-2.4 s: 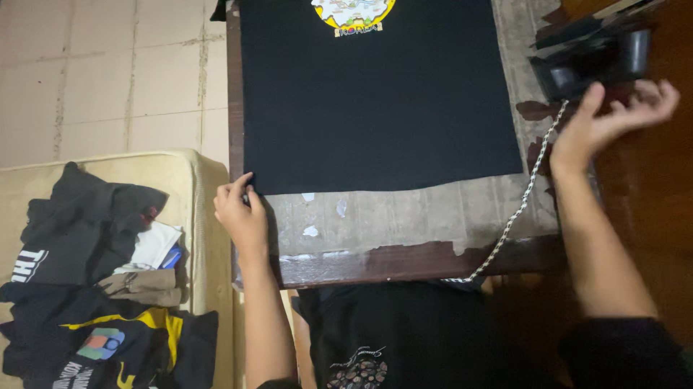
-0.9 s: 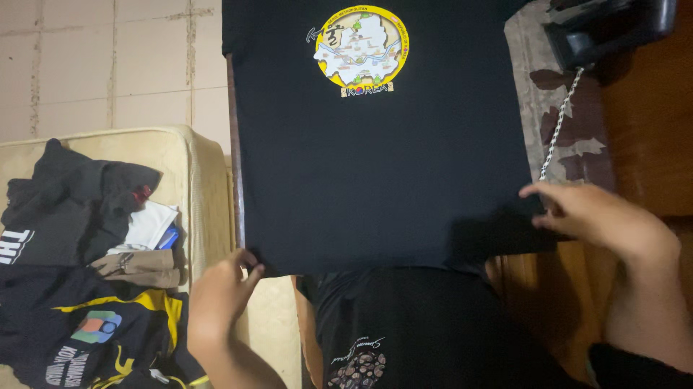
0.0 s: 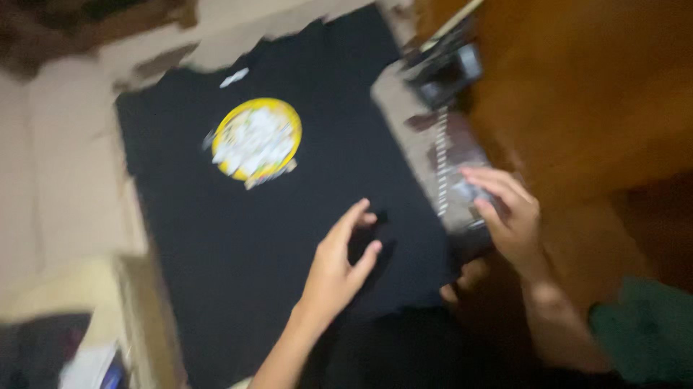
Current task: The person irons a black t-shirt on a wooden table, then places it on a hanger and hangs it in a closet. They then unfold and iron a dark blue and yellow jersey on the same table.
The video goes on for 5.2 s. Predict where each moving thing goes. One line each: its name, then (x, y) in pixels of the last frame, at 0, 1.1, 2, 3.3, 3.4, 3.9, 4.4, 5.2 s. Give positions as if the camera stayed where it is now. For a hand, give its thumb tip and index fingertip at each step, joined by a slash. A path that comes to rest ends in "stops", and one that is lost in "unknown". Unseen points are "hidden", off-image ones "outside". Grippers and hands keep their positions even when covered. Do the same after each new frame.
light green plastic hanger: hidden outside outside outside outside hidden outside (282, 24)
left hand: (378, 247)/(364, 204) outside outside outside outside outside (522, 172)/(540, 128) (150, 83)/(133, 58)
right hand: (473, 199)/(469, 179) outside outside outside outside outside outside (322, 5)/outside

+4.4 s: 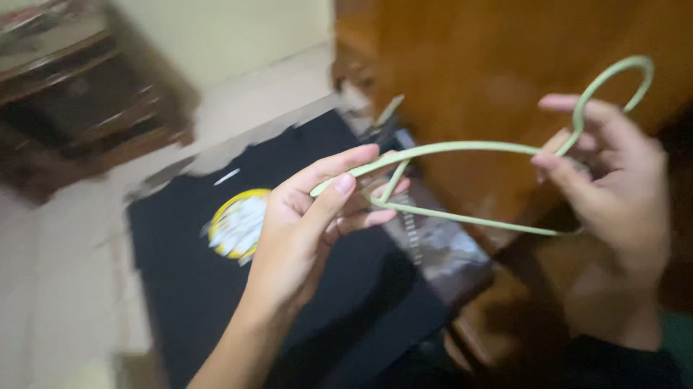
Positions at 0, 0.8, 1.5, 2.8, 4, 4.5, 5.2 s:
black t-shirt with round yellow Korea print: (303, 297) (303, 297) (173, 269) (196, 276) (217, 296) (205, 290) (210, 279)
light green plastic hanger: (504, 178) (203, 101) (219, 122) (231, 128) (182, 178) (194, 157) (196, 154)
left hand: (346, 177)/(374, 151) (137, 149)/(125, 132) (134, 170)/(121, 157) (106, 210)/(94, 201) (134, 226)/(120, 220) (102, 239)/(83, 222) (109, 226)/(80, 212)
right hand: (538, 158)/(549, 109) (242, 86)/(230, 67) (251, 110)/(240, 105) (251, 127)/(253, 117) (179, 207)/(174, 199) (212, 155)/(210, 148) (215, 146)/(209, 140)

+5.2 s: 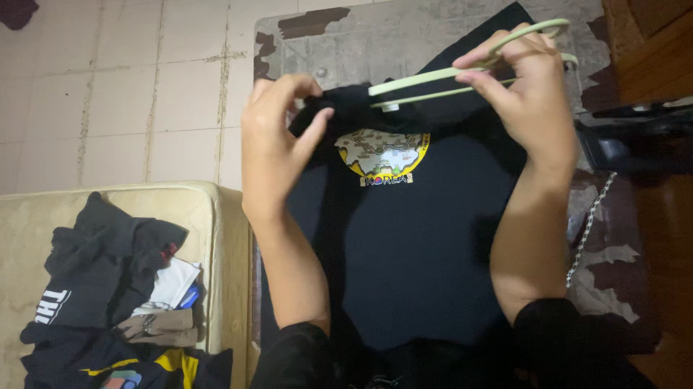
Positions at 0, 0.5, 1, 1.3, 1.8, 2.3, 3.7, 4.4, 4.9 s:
black t-shirt with round yellow Korea print: (398, 212) (398, 211) (395, 208) (390, 209) (378, 210) (389, 205) (393, 168) (395, 165) (381, 170)
light green plastic hanger: (460, 80) (480, 72) (483, 79) (455, 90) (445, 85) (486, 85) (449, 78) (375, 41) (374, 60)
left hand: (330, 110)/(319, 86) (328, 114)/(322, 92) (346, 130)/(338, 108) (346, 140)/(365, 116) (330, 117)/(338, 96) (352, 96)/(321, 108) (313, 92)/(297, 66) (312, 62)/(285, 55) (310, 76)/(291, 65)
right hand: (462, 73)/(462, 63) (491, 72)/(493, 62) (488, 80)/(494, 67) (437, 94)/(438, 83) (429, 94)/(430, 84) (475, 88)/(474, 77) (426, 72)/(427, 71) (475, 23)/(458, 20) (379, 105)/(366, 96)

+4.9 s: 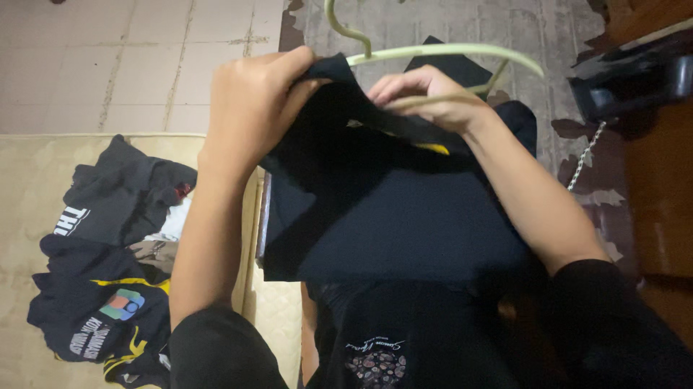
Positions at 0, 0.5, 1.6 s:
black t-shirt with round yellow Korea print: (395, 173) (406, 178) (400, 151)
light green plastic hanger: (379, 63) (381, 70) outside
left hand: (319, 83)/(300, 73) (316, 89)/(296, 79) (264, 27)/(260, 21)
right hand: (393, 110)/(381, 103) (432, 131)/(440, 104) (524, 7)/outside

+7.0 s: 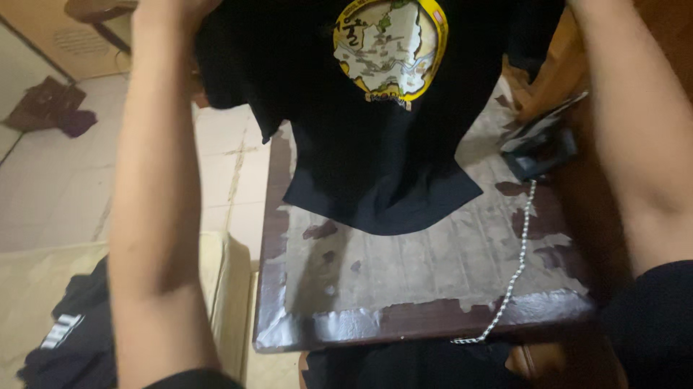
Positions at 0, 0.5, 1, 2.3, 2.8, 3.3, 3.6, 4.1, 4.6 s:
black t-shirt with round yellow Korea print: (379, 103) (452, 145) (592, 226) outside outside outside outside outside outside

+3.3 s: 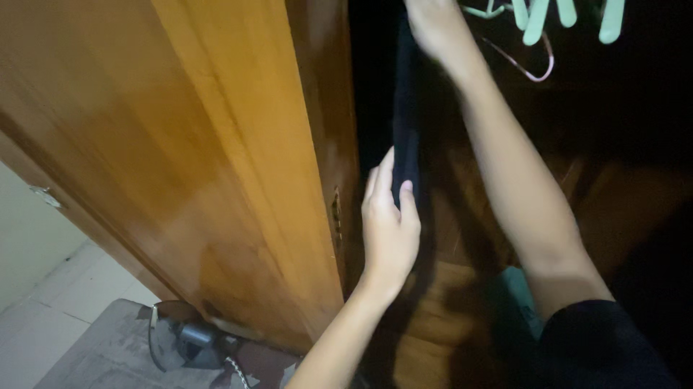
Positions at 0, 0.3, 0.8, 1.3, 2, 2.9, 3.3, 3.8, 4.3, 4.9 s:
black t-shirt with round yellow Korea print: (407, 135) (410, 155) (416, 141) (416, 141) hidden hidden hidden hidden hidden hidden
left hand: (404, 183)/(394, 147) (415, 214)/(406, 177) (458, 231)/(435, 171) (439, 163)/(405, 114) (376, 314)/(323, 242) outside outside unknown

